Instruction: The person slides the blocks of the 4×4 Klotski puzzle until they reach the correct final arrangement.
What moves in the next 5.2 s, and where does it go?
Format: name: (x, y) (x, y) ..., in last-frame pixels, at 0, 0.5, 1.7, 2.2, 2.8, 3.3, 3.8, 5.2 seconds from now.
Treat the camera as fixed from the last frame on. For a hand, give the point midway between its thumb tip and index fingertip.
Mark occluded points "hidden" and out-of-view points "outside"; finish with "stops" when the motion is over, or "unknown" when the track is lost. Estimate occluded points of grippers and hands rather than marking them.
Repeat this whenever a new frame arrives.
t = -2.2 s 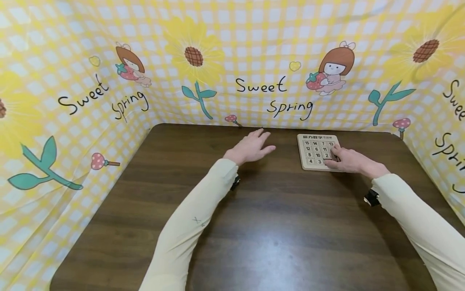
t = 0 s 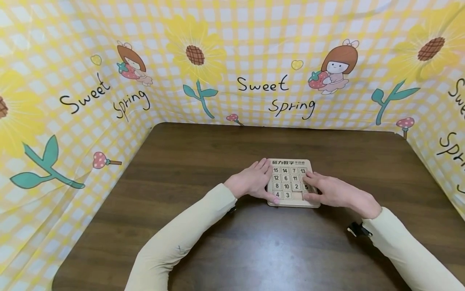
wooden sliding number puzzle: (293, 183) (285, 199) (278, 205) stops
right hand: (295, 186) (289, 204) (280, 217) (280, 224) (279, 229) (277, 214) (277, 220) (275, 206)

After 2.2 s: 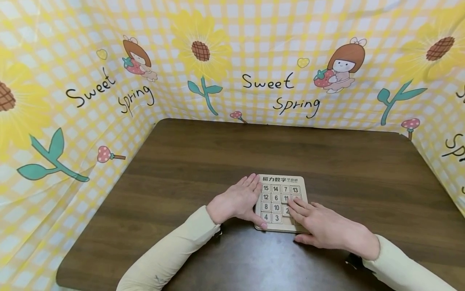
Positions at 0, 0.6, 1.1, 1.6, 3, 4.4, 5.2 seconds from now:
right hand: (282, 222) (282, 227) (280, 212) (280, 218) (278, 204) (269, 201) (276, 199)

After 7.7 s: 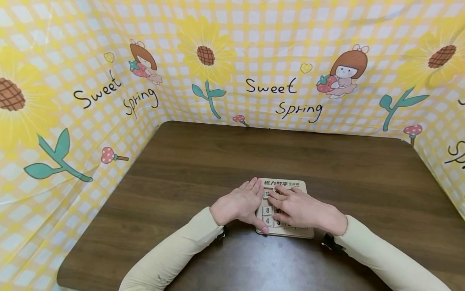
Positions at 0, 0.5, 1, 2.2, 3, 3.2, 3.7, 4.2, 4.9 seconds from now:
right hand: (262, 207) (262, 205) (265, 215) (264, 213) (263, 238) (262, 237) (263, 231) (266, 226) (272, 237)

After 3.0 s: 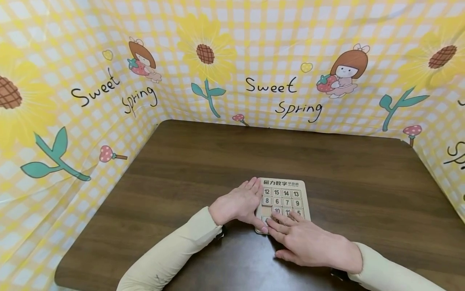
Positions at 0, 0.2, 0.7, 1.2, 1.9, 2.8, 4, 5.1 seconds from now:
right hand: (262, 238) (261, 237) (262, 231) (265, 226) (271, 237) (270, 234) (273, 236) (290, 239)

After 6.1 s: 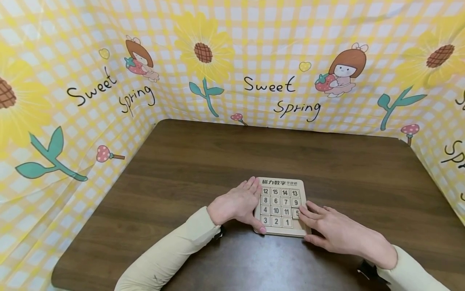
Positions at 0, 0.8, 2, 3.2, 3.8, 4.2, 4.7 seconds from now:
right hand: (291, 225) (291, 222) (289, 224) (286, 210) (288, 213) (288, 212) (279, 201)

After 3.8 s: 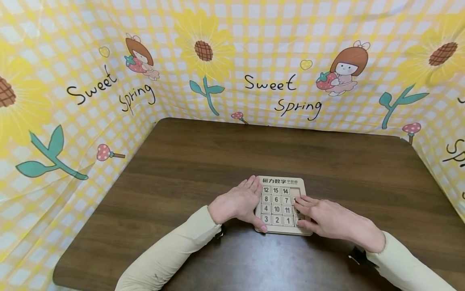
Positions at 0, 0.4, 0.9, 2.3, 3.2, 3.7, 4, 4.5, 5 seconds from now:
right hand: (288, 212) (289, 211) (280, 200) (281, 199) (269, 200) (278, 201) (277, 200) (273, 199) (260, 200)

